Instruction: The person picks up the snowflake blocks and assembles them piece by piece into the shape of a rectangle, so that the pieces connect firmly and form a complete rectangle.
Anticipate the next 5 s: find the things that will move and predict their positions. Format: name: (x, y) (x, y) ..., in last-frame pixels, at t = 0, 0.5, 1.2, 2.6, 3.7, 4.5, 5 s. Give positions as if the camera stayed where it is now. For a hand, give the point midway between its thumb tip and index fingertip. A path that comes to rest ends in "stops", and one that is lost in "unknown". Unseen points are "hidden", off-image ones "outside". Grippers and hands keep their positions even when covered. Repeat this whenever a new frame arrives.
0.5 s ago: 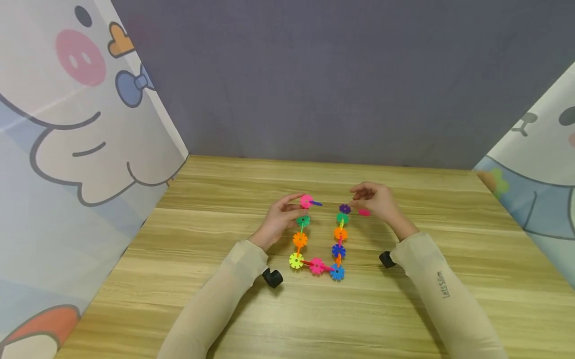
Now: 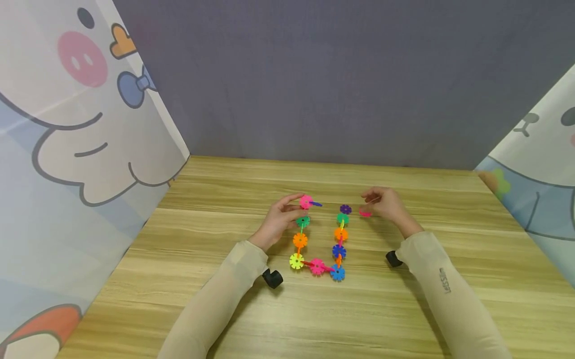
pink snowflake block: (365, 213) (364, 211) (365, 212) (348, 210) (331, 208) stops
right hand: (365, 205) (366, 213) (366, 215) (354, 210) (336, 208) stops

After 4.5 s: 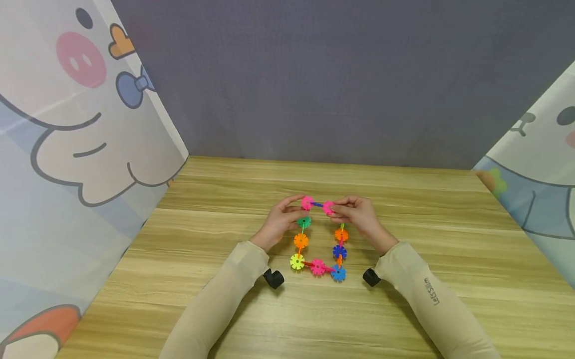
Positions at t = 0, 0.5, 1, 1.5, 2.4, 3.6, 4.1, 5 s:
right hand: (334, 207) (333, 207) (331, 209) (330, 209) (325, 206) (348, 203) (347, 210) (347, 211)

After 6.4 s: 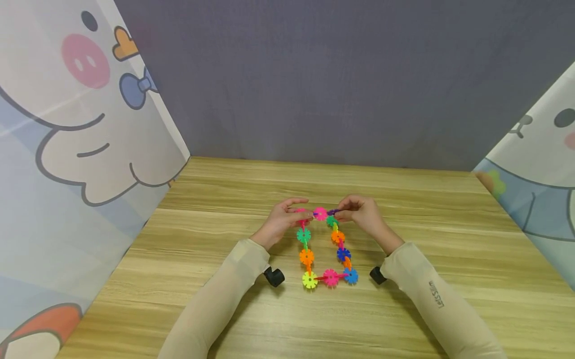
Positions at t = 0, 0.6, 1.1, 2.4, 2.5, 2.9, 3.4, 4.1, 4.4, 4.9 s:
purple snowflake block: (332, 211) (330, 212) (328, 214) (331, 210) (330, 211) (326, 214) (322, 210) (321, 207) stops

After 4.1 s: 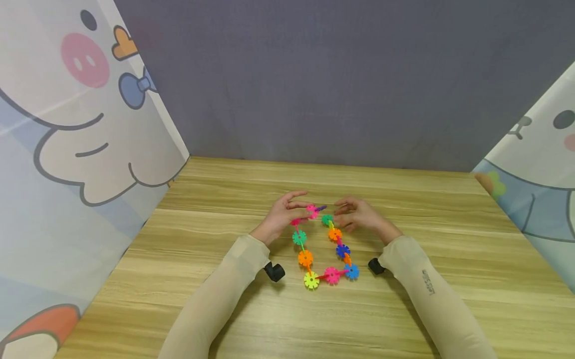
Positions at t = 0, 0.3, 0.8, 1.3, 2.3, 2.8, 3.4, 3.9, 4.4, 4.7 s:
pink snowflake block: (312, 211) (313, 211) (311, 211) (310, 208) (312, 208) (311, 210) (308, 219) (307, 221) stops
purple snowflake block: (321, 207) (322, 207) (320, 207) (319, 204) (321, 204) (320, 206) (317, 211) (315, 214) stops
right hand: (336, 214) (330, 216) (330, 218) (333, 207) (336, 201) (332, 204) (328, 209) (326, 212) stops

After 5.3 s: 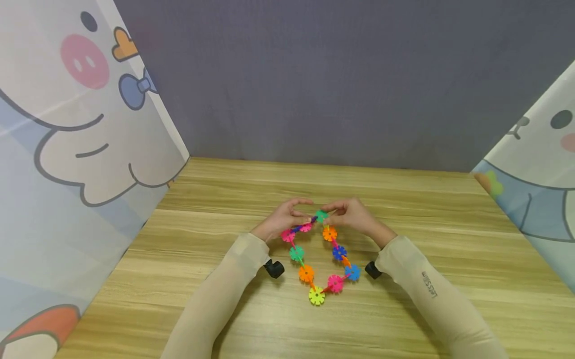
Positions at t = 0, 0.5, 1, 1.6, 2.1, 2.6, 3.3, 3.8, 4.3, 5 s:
multicolored snowflake block frame: (319, 255) (318, 254) (323, 256) (327, 259) (323, 250) (324, 238) (320, 221) (319, 214) stops
pink snowflake block: (305, 227) (304, 226) (307, 229) (309, 232) (305, 225) (301, 216) (296, 207) (293, 205) (292, 208) (291, 214)
purple snowflake block: (314, 219) (312, 218) (315, 221) (316, 224) (312, 216) (307, 208) (298, 197) (294, 194) (293, 197) (291, 203)
left hand: (312, 212) (311, 211) (314, 215) (316, 217) (310, 211) (302, 202) (292, 194) (288, 192) (287, 195) (285, 200)
right hand: (323, 217) (325, 213) (325, 216) (326, 218) (328, 208) (341, 206) (354, 207) (354, 214) (358, 211) (357, 208)

